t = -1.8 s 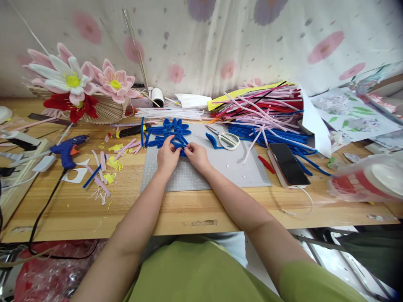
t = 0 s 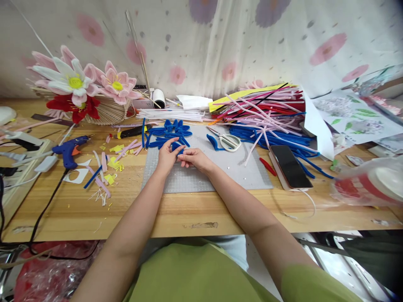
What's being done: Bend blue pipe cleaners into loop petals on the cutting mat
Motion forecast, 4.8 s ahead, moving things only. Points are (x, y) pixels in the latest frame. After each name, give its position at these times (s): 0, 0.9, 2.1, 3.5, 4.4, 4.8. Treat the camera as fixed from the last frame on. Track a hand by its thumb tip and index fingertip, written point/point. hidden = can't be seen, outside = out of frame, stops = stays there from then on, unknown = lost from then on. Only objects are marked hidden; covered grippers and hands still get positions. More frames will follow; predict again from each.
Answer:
blue pipe cleaner petal: (178, 149) (186, 147) (197, 154) (187, 143) (179, 147) (179, 148)
left hand: (183, 146)/(179, 138) (180, 149)/(180, 150) (200, 157)/(196, 162) (188, 153)/(187, 155) (180, 146)/(177, 148) (182, 148)/(176, 152)
right hand: (177, 156)/(179, 161) (193, 142)/(194, 149) (197, 128)/(201, 143) (188, 138)/(190, 141) (181, 147)/(184, 153) (180, 148)/(185, 154)

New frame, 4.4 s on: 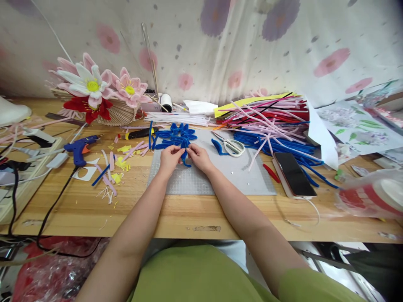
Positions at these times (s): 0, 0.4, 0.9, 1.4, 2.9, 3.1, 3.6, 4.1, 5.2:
blue pipe cleaner petal: (184, 149) (184, 150) (180, 149) (179, 146) (178, 145) (178, 147) (173, 152) (174, 152) (181, 156)
blue pipe cleaner petal: (217, 146) (217, 146) (217, 146) (217, 146) (217, 146) (217, 146) (217, 146) (217, 146) (199, 145)
left hand: (185, 148)/(182, 150) (188, 150)/(182, 154) (181, 144)/(177, 148) (180, 147)/(180, 144) (182, 141)/(179, 144) (179, 140)/(179, 144) (180, 143)/(174, 151) (176, 143)/(171, 147) (187, 146)/(185, 149)
right hand: (186, 150)/(189, 155) (186, 150)/(190, 157) (182, 153)/(183, 155) (184, 153)/(183, 157) (183, 150)/(182, 155) (180, 153)/(180, 157) (174, 157)/(173, 162) (177, 159)/(177, 162) (199, 142)/(199, 135)

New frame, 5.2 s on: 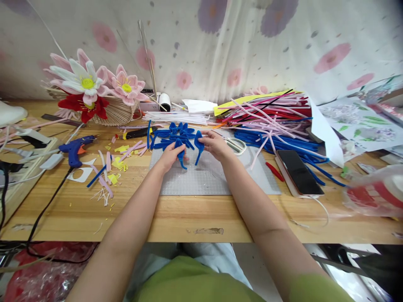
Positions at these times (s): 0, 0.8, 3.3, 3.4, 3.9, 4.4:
blue pipe cleaner petal: (181, 155) (177, 148) (186, 142) (189, 139) (204, 136) (204, 136)
blue pipe cleaner petal: (199, 143) (181, 147) (192, 141) (196, 139) (209, 138) (209, 138)
left hand: (187, 144)/(185, 148) (183, 142)/(181, 140) (190, 152)/(189, 153) (193, 148)/(194, 149) (203, 138)/(203, 143) (190, 144)/(188, 137)
right hand: (199, 140)/(199, 134) (182, 148)/(181, 144) (219, 136)/(214, 131) (225, 135)/(220, 130) (226, 136)/(222, 132) (228, 135)/(224, 130)

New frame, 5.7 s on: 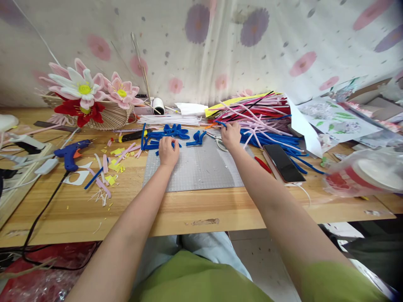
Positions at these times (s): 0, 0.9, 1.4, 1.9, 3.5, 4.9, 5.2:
long blue pipe cleaner: (223, 125) (190, 136) (208, 141) (181, 97) (181, 121) (175, 131) (177, 131)
left hand: (176, 140)/(175, 144) (159, 143)/(159, 143) (183, 157)/(186, 157) (165, 146)/(166, 146) (181, 152)/(180, 154) (184, 158)/(185, 160) (187, 159)/(184, 163)
right hand: (224, 127)/(222, 128) (214, 133)/(210, 129) (227, 128)/(225, 121) (227, 136)/(231, 120) (190, 142)/(190, 151) (180, 153)/(184, 160) (180, 153)/(183, 160)

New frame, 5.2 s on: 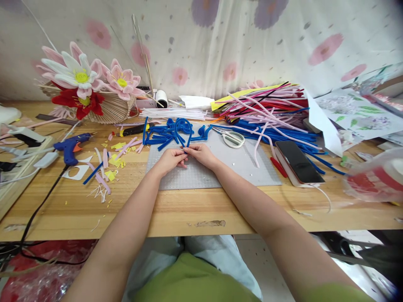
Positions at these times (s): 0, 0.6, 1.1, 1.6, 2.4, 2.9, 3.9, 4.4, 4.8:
long blue pipe cleaner: (181, 124) (194, 146) stops
right hand: (183, 149)/(186, 156) (199, 133)/(200, 137) (210, 125)/(206, 131) (209, 127)/(205, 129) (209, 127)/(209, 129) (209, 128)/(211, 130) (209, 130)/(217, 136) (210, 127)/(215, 133) (210, 127)/(214, 134)

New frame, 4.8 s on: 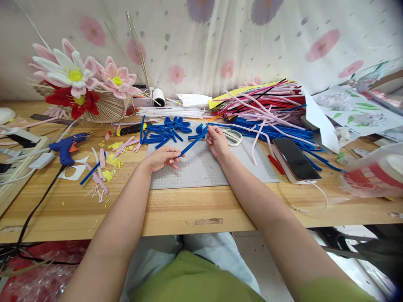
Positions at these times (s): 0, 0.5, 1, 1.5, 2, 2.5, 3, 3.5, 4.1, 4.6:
long blue pipe cleaner: (192, 144) (182, 139) (176, 138) (183, 148) (182, 143) (155, 130) (143, 126) (157, 130) (174, 135) (166, 132)
short blue pipe cleaner piece: (193, 138) (193, 138) (193, 138) (193, 138) (193, 138) (193, 138) (184, 140) (175, 142) (178, 146) (177, 143)
left hand: (182, 155)/(184, 156) (166, 140)/(165, 144) (181, 146)/(177, 149) (177, 143)/(174, 149) (186, 150)/(180, 148) (160, 140)/(157, 137) (154, 139)/(151, 137) (164, 141)/(162, 140) (176, 147)/(175, 146) (172, 144)/(172, 142)
right hand: (208, 125)/(212, 132) (198, 134)/(201, 137) (185, 153)/(186, 154) (185, 147)/(189, 149) (184, 148)/(187, 149) (184, 151)/(184, 152) (181, 139)/(181, 137) (190, 142)/(190, 141) (184, 139)/(186, 138) (179, 145)/(182, 139)

